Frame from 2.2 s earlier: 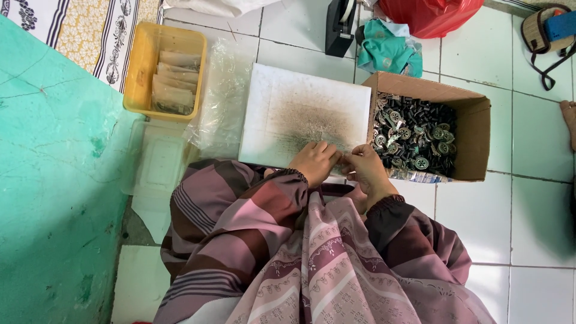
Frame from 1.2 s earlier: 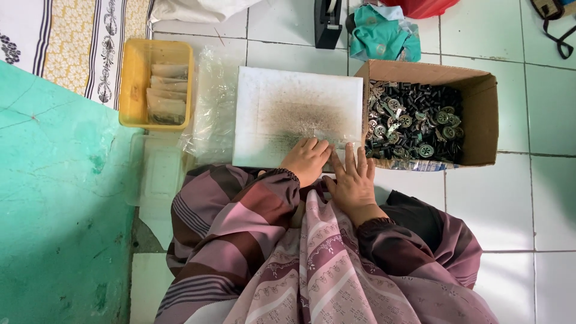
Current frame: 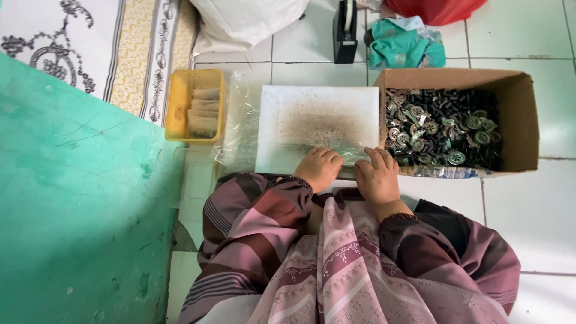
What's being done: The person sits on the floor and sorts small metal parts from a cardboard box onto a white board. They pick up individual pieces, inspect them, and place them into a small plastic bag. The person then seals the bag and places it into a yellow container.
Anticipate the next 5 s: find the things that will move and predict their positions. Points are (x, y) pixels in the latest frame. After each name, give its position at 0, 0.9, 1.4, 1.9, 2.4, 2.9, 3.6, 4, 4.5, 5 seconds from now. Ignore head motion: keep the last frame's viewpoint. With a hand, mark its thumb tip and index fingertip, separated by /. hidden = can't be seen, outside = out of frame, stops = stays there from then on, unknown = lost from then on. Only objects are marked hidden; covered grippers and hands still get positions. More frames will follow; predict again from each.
small clear plastic bag of parts: (349, 156) (252, 165) (193, 120) (202, 128) (195, 129) stops
left hand: (337, 164)/(334, 164) (231, 163)/(233, 161) (173, 117)/(172, 120) (187, 115)/(188, 113) (265, 171)/(268, 153) (362, 198)/(374, 177) (394, 172)/(389, 165) (417, 154)/(414, 152) (413, 123)/(413, 130) (432, 149)/(431, 149)
right hand: (356, 166)/(358, 163) (262, 160)/(259, 156) (202, 112)/(204, 109) (206, 121)/(206, 118) (267, 168)/(265, 159) (365, 187)/(371, 187) (395, 162)/(390, 161) (433, 136)/(428, 130) (426, 120)/(428, 109) (417, 113)/(416, 109)

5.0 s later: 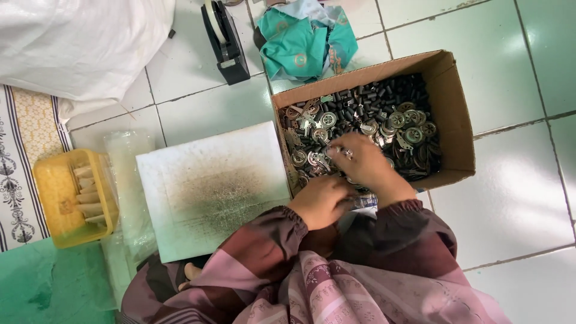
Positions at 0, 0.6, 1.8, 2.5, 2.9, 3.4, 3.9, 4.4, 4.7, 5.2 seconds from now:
handful of small black cylindrical parts: hidden hidden hidden hidden (333, 198) (332, 231) (313, 213) (310, 199) (312, 198) (316, 199)
left hand: (356, 201)/(357, 195) (264, 257)/(263, 256) (367, 206)/(371, 192) (347, 177)/(351, 169) (320, 179)/(336, 176) (332, 216)/(337, 210) (307, 200)/(312, 194) (296, 186)/(308, 182) (301, 188)/(312, 184) (307, 189)/(319, 185)
right hand: (332, 153)/(332, 144) outside/(284, 313) (367, 154)/(374, 142) (355, 145)/(360, 137) (346, 184)/(349, 172) (378, 191)/(375, 181) (341, 178)/(332, 161) (347, 174)/(346, 168) (344, 175)/(350, 169) (351, 186)/(346, 174)

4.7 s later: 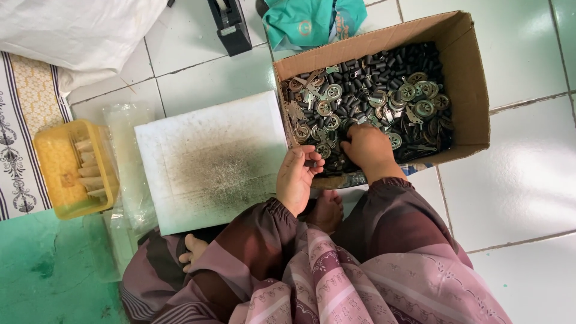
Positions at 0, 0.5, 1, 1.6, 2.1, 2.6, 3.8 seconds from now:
handful of small black cylindrical parts: (311, 163) (314, 164) (316, 163) (326, 169) (328, 166) (327, 163) (327, 168)
small black cylindrical part: hidden hidden hidden hidden (407, 99) (378, 130) hidden
left hand: (299, 151)/(311, 149) (306, 153)/(318, 150) (307, 150)/(319, 147) (319, 154)/(331, 154) (319, 152)/(333, 152) (309, 151)/(332, 149) (318, 155)/(337, 158)
right hand: (345, 144)/(351, 138) (352, 154)/(347, 143) (357, 133)/(356, 120) (346, 144)/(350, 129) (401, 109)/(414, 92) (387, 130)/(381, 126) (382, 127)/(378, 122)

